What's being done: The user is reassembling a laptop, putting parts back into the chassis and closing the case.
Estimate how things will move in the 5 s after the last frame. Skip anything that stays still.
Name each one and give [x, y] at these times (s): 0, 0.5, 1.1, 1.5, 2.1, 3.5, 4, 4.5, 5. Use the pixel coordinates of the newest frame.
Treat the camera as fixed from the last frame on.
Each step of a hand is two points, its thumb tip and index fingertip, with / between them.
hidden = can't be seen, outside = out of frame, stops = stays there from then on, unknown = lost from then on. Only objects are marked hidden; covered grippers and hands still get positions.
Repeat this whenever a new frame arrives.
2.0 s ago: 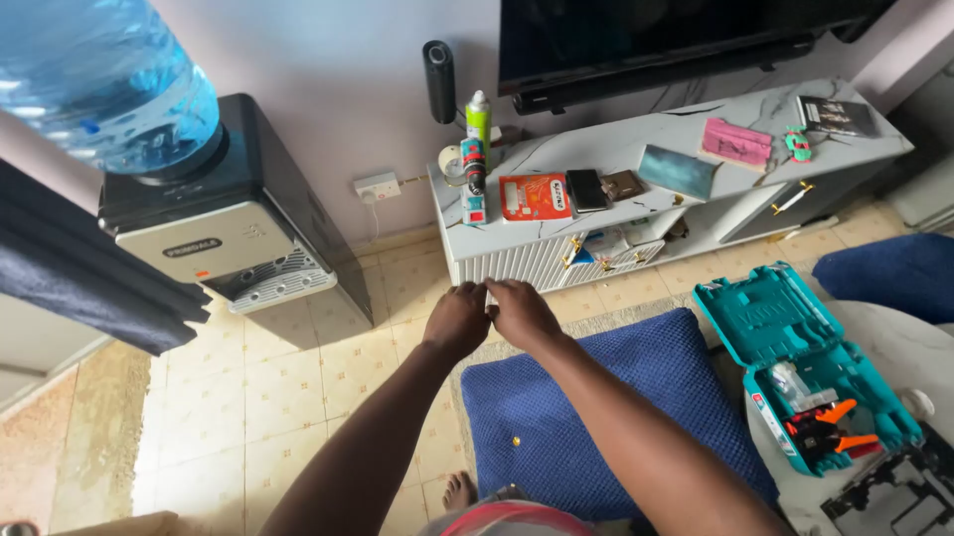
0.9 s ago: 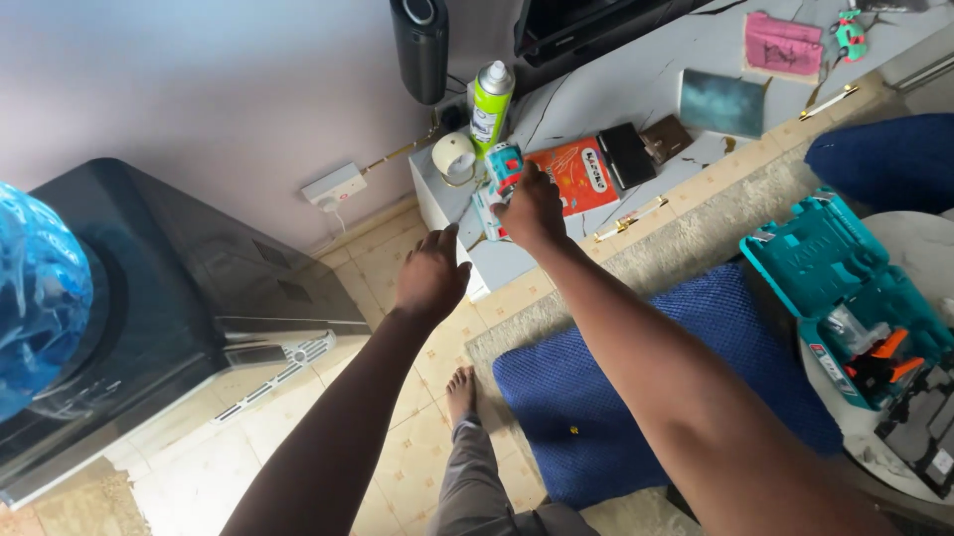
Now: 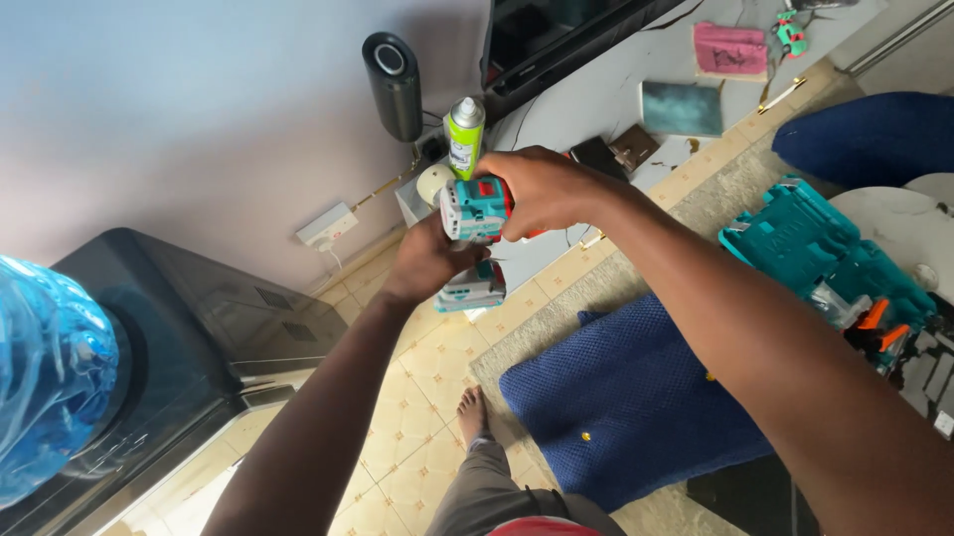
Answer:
teal cordless drill: [475, 220] [490, 204] [550, 209] [568, 231] [593, 235] [614, 208] [622, 224] [611, 217] [594, 234]
grey drill battery pack: [470, 295] [495, 298] [518, 294] [522, 326] [509, 339] [526, 316] [524, 319] [523, 317] [418, 217]
left hand: [483, 257]/[480, 216] [511, 245]/[501, 217] [506, 253]/[494, 201] [488, 239]/[495, 202] [497, 221]/[499, 188] [512, 281]/[533, 271] [498, 267]/[513, 268] [499, 258]/[510, 259] [377, 182]/[399, 168]
right hand: [509, 242]/[477, 183] [501, 265]/[503, 218] [528, 256]/[532, 235] [551, 277]/[544, 251] [584, 291]/[550, 225] [602, 272]/[576, 198] [589, 275]/[585, 208] [576, 253]/[572, 207] [571, 281]/[558, 243]

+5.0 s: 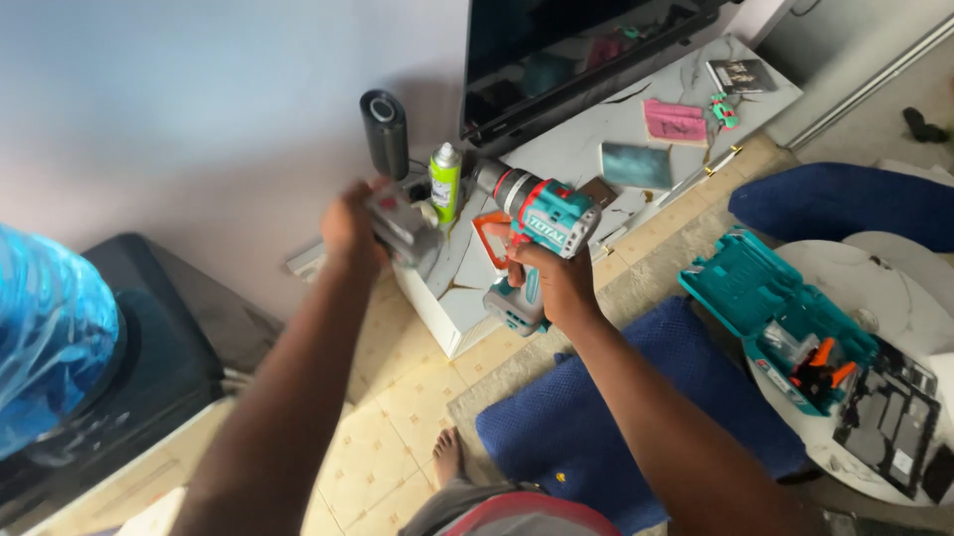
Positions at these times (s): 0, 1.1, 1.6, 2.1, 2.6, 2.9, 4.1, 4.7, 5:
teal cordless drill: [541, 231] [564, 280] [526, 284] [519, 278] [659, 352] [838, 463] outside outside outside
grey drill battery pack: [400, 223] [457, 304] [455, 292] [447, 289] stops
left hand: [367, 185]/[386, 178] [444, 290]/[434, 282] [446, 292]/[433, 287] [493, 284]/[500, 271] [659, 381]/[672, 353] [835, 497]/[846, 451] outside outside outside
right hand: [516, 255]/[508, 229] [540, 296]/[535, 272] [503, 294]/[510, 276] [498, 292]/[506, 284] [627, 370]/[646, 351] [778, 476]/[813, 454] outside outside outside

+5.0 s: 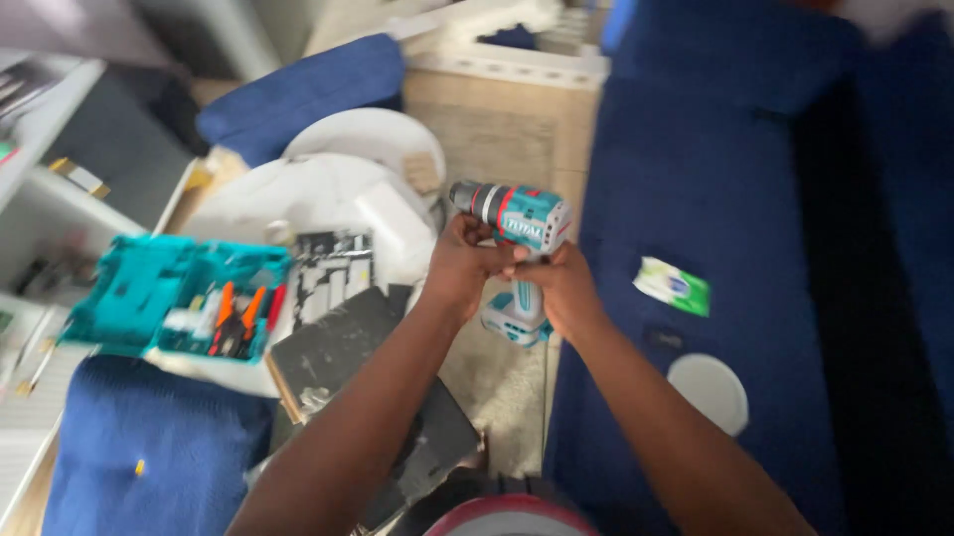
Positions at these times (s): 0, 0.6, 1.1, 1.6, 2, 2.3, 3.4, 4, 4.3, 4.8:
teal cordless drill: [522, 234] [389, 168] [319, 174] [297, 190] [262, 213] [244, 235] [221, 275] [222, 279] [217, 276] [211, 279]
clear plastic battery cover: hidden [257, 281] [257, 281] [257, 281] [257, 281] [254, 278] [237, 298] stops
left hand: [520, 251]/[492, 224] [386, 154]/[378, 162] [315, 153]/[304, 160] [281, 168]/[278, 178] [237, 238]/[254, 240] [252, 267]/[250, 271] [236, 283]/[240, 286] [243, 286]/[249, 290] stops
right hand: [512, 275]/[511, 248] [405, 172]/[388, 159] [339, 162]/[320, 155] [306, 178]/[300, 180] [257, 196]/[254, 202] [241, 224]/[238, 228] [219, 269]/[222, 268] [229, 274]/[234, 268] [236, 269]/[223, 263] [251, 278]/[233, 268]

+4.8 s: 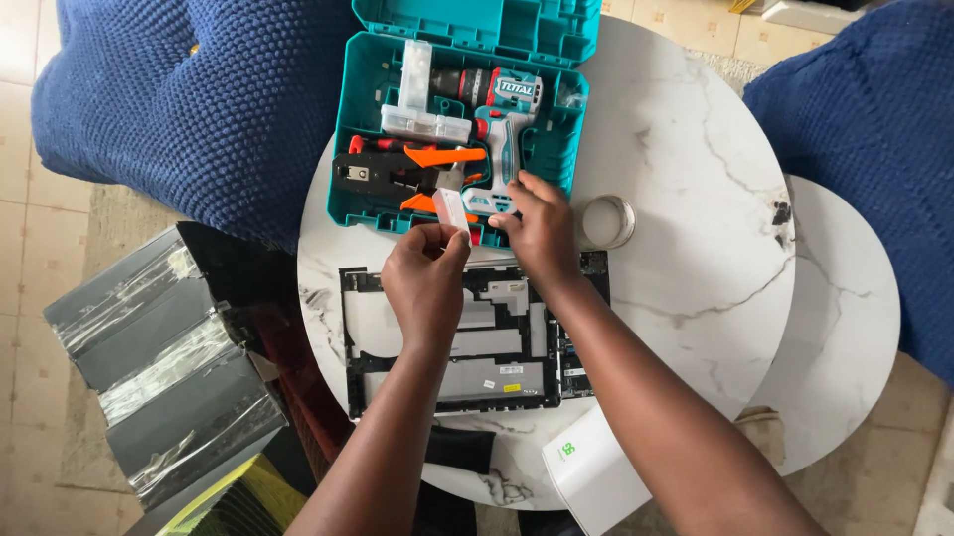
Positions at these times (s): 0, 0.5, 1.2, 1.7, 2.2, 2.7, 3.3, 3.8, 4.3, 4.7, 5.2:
teal cordless drill: [507, 113] [478, 110] stops
clear plastic battery cover: [450, 210] [485, 182] [483, 187] [483, 187] [483, 187] [483, 187] [483, 187] [483, 187] [483, 187] hidden hidden
left hand: [461, 232]/[456, 237] [485, 209]/[479, 212] [477, 349]/[484, 334] outside unknown
right hand: [490, 219]/[512, 180] [496, 231]/[509, 187] [533, 371]/[528, 337] outside unknown

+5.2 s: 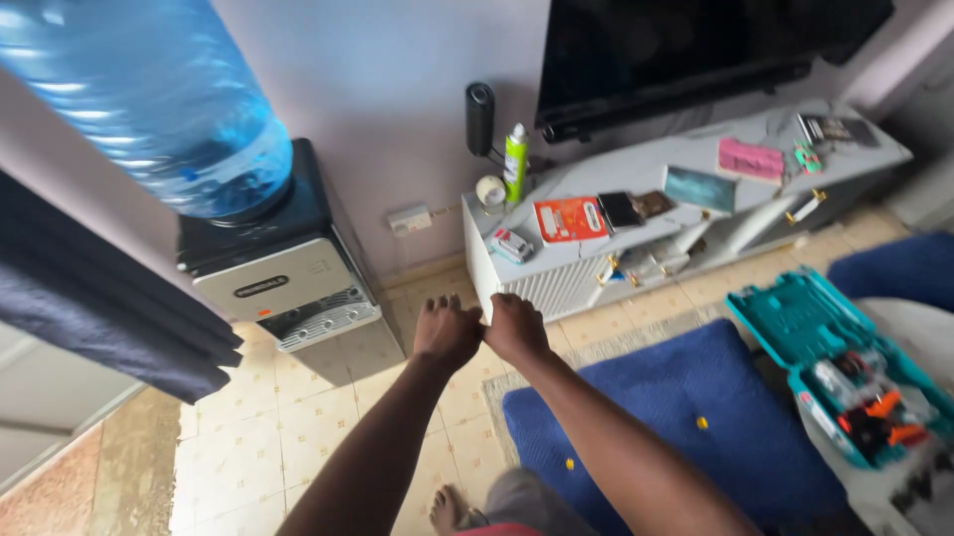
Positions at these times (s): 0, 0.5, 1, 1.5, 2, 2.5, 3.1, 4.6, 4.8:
grey drill battery pack: [511, 244] [511, 244] [511, 244] [499, 246] [492, 248] [491, 250] [544, 304] outside outside
left hand: [478, 326]/[473, 322] [495, 261]/[501, 253] [503, 254]/[491, 218] [497, 251]/[491, 224] [488, 248]/[484, 235] [486, 240]/[482, 239] [547, 290]/[538, 283] outside outside
right hand: [478, 326]/[496, 307] [503, 261]/[513, 236] [508, 243]/[524, 205] [501, 245]/[515, 212] [507, 249]/[509, 229] [500, 251]/[510, 226] [538, 328]/[570, 298] unknown

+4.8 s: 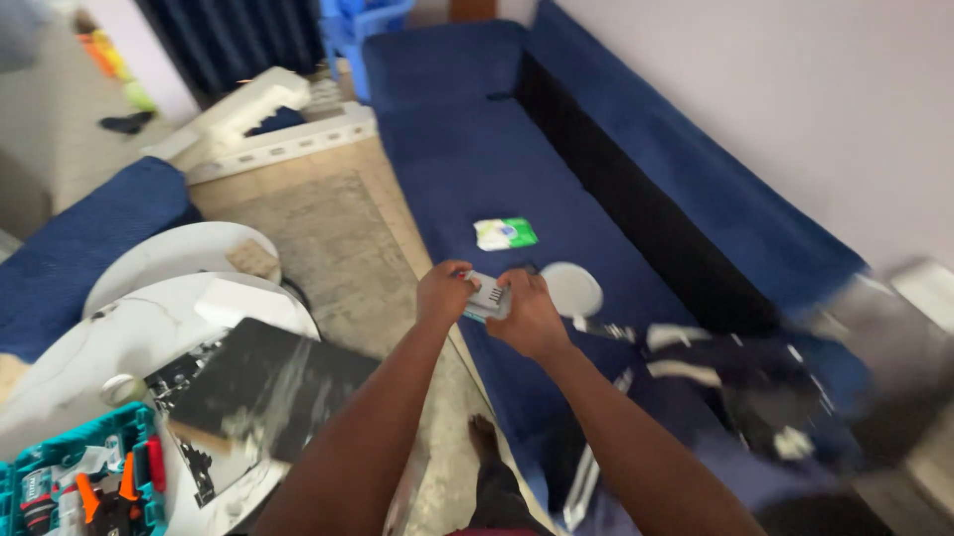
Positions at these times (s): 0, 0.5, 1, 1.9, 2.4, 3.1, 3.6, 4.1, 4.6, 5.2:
grey drill battery pack: [484, 296] [394, 182] [278, 163] [138, 237] [118, 351] [150, 404] [144, 398] [144, 391] [148, 394] [147, 399]
clear plastic battery cover: hidden hidden hidden [99, 441] [99, 441] [101, 452] [121, 404] [122, 396] [139, 394] [136, 400]
left hand: [478, 281]/[469, 266] [382, 184]/[368, 177] [272, 167]/[255, 165] [147, 259]/[131, 283] [125, 356]/[117, 388] [162, 406]/[161, 435] [157, 396]/[154, 425] [156, 390]/[155, 417] [158, 394]/[159, 420] [158, 400]/[159, 425]
right hand: [493, 320]/[504, 279] [410, 191]/[403, 157] [303, 168]/[283, 144] [147, 214]/[114, 215] [122, 334]/[91, 351] [118, 440]/[108, 443] [102, 395]/[104, 405] [118, 386]/[110, 393] [136, 387]/[130, 389] [141, 392]/[126, 397]

